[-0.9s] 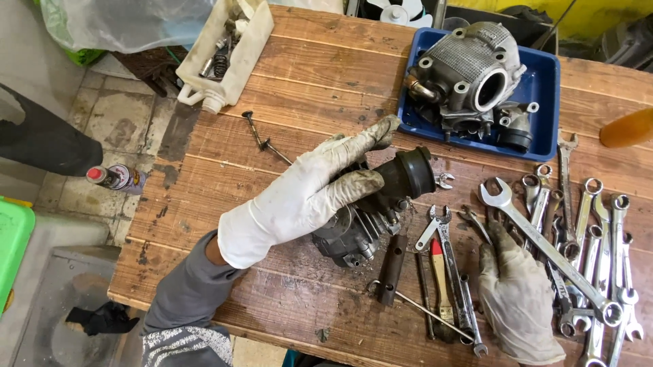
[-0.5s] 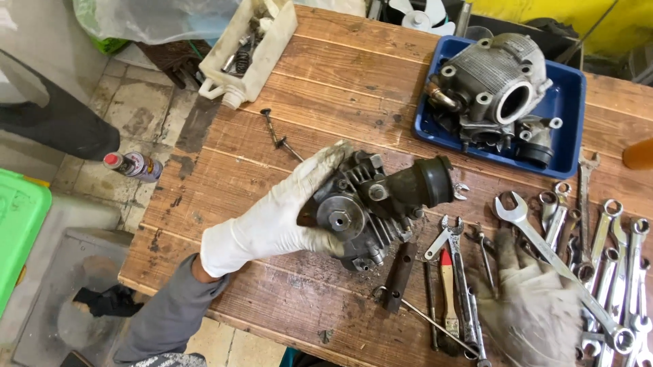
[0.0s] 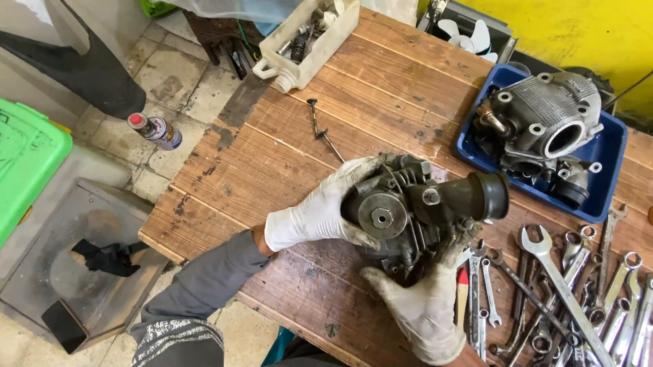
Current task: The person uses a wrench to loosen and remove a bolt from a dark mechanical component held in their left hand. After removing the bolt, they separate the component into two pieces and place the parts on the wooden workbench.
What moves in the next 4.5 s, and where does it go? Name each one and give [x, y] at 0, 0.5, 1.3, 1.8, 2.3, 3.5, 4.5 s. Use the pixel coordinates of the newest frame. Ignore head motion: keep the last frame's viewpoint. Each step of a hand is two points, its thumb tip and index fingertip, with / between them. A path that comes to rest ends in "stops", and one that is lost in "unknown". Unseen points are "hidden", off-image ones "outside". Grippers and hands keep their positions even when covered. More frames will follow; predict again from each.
engine cylinder head with black rubber intake: [408, 216] [414, 195] [408, 216] [376, 239] [361, 241] [362, 221] [370, 231]
thin steel engine valve: [332, 147] [332, 147] [332, 147] [332, 147] [332, 147] hidden [359, 223]
left hand: [371, 246]/[379, 160] [406, 227]/[379, 155] [373, 211]/[388, 176] [356, 235]/[339, 223] [326, 224]/[324, 220] [340, 180]/[338, 160] [344, 214]/[343, 215]
right hand: [361, 269]/[453, 214] [411, 250]/[457, 166] [435, 238]/[448, 218] [377, 304]/[382, 265] [371, 313]/[365, 289] [422, 208]/[450, 157] [415, 228]/[432, 186]

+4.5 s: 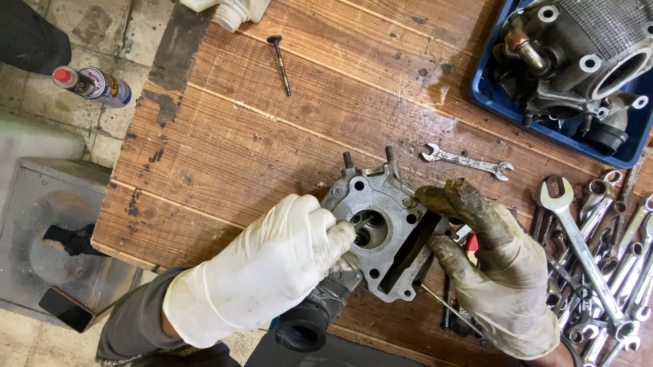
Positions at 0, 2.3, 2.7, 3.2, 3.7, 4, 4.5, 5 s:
thin steel engine valve: [357, 228] [371, 154] [492, 178] [538, 220] [571, 248] [446, 224] [361, 245] [358, 231]
left hand: [338, 233]/[336, 230] [357, 183]/[375, 146] [470, 197]/[475, 170] [514, 252]/[513, 224] [510, 278]/[536, 255] [426, 263]/[438, 232] [354, 278]/[356, 251] [364, 257]/[360, 236]
right hand: [433, 238]/[458, 186] outside outside [538, 211]/[646, 234] outside outside [580, 300]/[592, 253] [568, 297]/[574, 252]

